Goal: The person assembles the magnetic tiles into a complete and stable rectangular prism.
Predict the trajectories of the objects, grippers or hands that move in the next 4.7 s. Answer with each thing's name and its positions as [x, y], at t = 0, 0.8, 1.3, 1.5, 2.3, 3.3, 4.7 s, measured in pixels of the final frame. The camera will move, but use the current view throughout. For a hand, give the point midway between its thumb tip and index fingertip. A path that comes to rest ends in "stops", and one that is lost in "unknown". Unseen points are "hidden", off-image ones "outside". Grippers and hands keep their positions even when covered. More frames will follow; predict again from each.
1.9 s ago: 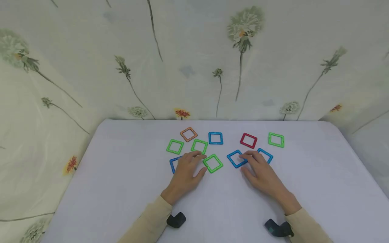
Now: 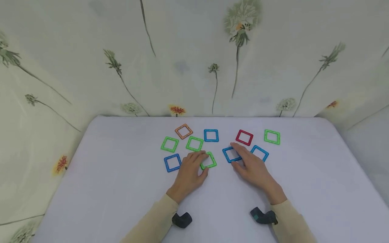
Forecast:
blue square magnetic tile: [233, 154] [235, 156] [235, 158] [235, 158] [231, 160] [228, 162] [227, 162]
right hand: [237, 154] [238, 155] [238, 156] [238, 157] [235, 158] [232, 161] [232, 162]

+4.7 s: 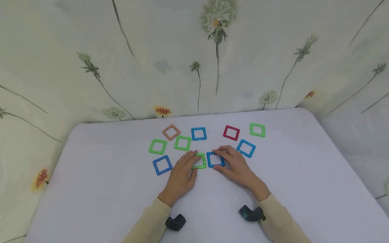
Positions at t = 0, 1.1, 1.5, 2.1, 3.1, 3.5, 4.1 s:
left hand: [206, 161] [207, 162] [206, 161] [207, 159] [175, 156] [173, 161] [174, 162]

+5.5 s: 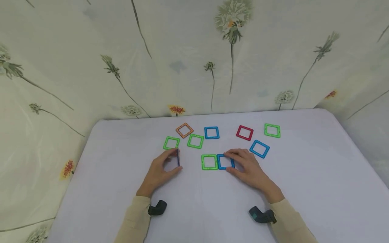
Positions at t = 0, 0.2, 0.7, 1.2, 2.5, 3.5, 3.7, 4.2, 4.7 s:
dark blue square magnetic tile: [178, 159] [182, 159] [184, 158] [191, 155] [196, 158] stops
left hand: [188, 157] [192, 158] [195, 157] [200, 155] [205, 157] stops

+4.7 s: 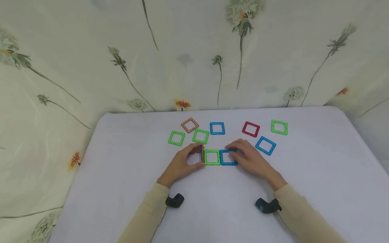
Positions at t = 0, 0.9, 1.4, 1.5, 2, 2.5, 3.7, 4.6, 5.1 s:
green square magnetic tile: [201, 136] [201, 136] [202, 136] [201, 136] [201, 137] [202, 137] [206, 137] [210, 140] [211, 142]
right hand: [234, 151] [215, 143] [212, 142] [212, 142] [211, 143] [211, 144] [218, 135] [222, 137] [223, 139]

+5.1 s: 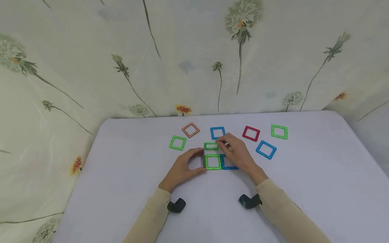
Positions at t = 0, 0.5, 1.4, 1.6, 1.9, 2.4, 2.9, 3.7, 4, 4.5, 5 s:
right hand: [223, 143] [224, 145] [225, 147] [224, 147] [224, 147] [224, 147] [224, 148] [227, 145] [230, 143] [232, 143] [232, 139]

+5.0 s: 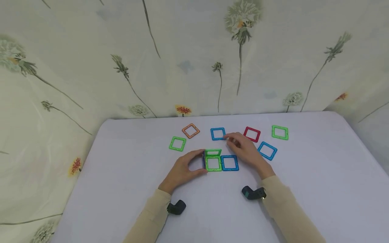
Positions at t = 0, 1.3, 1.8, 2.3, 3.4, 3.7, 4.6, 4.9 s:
blue square magnetic tile: [218, 134] [218, 134] [218, 135] [220, 134] [224, 133] [225, 135] [226, 138] [227, 140]
right hand: [232, 139] [230, 138] [230, 139] [230, 138] [236, 134] [237, 133] [238, 135] [239, 136]

